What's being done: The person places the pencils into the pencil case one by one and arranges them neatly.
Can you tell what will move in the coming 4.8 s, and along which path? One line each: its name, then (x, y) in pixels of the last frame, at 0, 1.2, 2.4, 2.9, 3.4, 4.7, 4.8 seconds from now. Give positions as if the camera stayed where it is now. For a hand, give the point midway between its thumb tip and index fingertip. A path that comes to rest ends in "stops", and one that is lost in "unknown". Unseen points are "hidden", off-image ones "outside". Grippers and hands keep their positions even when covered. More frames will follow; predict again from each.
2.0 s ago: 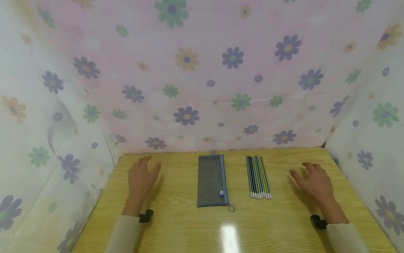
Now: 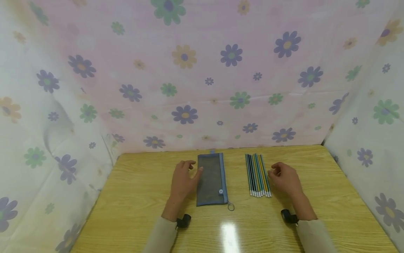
teal striped pencil: (266, 175) (266, 175) (266, 175) (267, 175) (267, 174) (251, 172) (250, 172)
left hand: (195, 166) (215, 168) (218, 170) stops
right hand: (265, 171) (262, 172) (262, 176) (262, 176) (262, 176) (248, 174) (247, 174)

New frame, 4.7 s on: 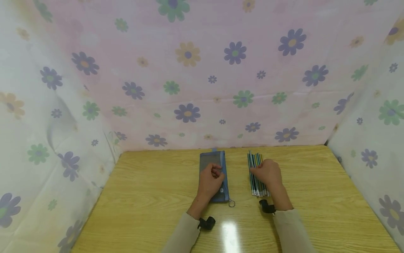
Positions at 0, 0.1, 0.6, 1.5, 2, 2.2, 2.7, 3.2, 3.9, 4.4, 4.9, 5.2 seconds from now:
teal striped pencil: (253, 171) (252, 172) (246, 172) (237, 174) (234, 174) (232, 173) (229, 175) (226, 176) hidden hidden hidden hidden
right hand: (251, 174) (249, 174) (242, 174) (232, 172) (229, 173) (228, 172) (225, 171) (223, 172) (222, 173) (225, 170) (228, 168) (230, 166)

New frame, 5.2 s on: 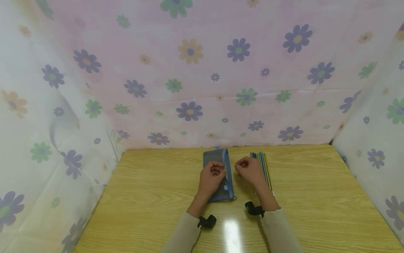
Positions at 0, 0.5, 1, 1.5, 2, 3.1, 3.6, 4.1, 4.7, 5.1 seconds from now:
right hand: (233, 165) (241, 164) (252, 161) (261, 163) (265, 168) (266, 173) (266, 174) (265, 174) (265, 173) (262, 171)

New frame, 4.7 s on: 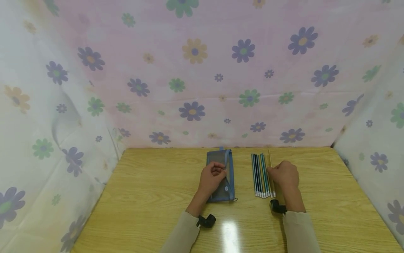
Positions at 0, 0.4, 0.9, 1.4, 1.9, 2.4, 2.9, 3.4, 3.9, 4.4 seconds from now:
yellow striped pencil: (271, 172) (268, 172) (264, 172) (257, 173) (250, 175) (244, 176) (240, 177) (236, 176) (233, 176) hidden
right hand: (266, 174) (264, 173) (257, 170) (252, 169) (247, 170) (241, 171) (235, 171) (232, 171) (230, 171) (229, 172)

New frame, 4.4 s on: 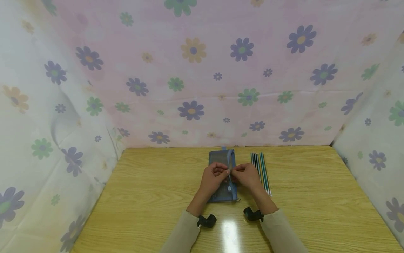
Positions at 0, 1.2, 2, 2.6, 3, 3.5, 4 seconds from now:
right hand: (228, 171) (243, 165) (256, 164) (263, 166) (265, 170) (264, 175) (264, 175)

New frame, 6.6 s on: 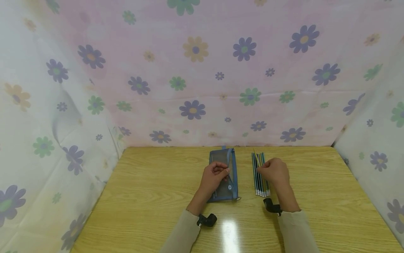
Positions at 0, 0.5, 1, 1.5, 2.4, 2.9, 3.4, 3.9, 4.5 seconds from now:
yellow striped pencil: (259, 170) (253, 172) (248, 173) (244, 175) (237, 174) (234, 174) hidden hidden hidden
right hand: (255, 171) (249, 171) (245, 169) (239, 169) (233, 169) (232, 169) (237, 168) (243, 165) (251, 164)

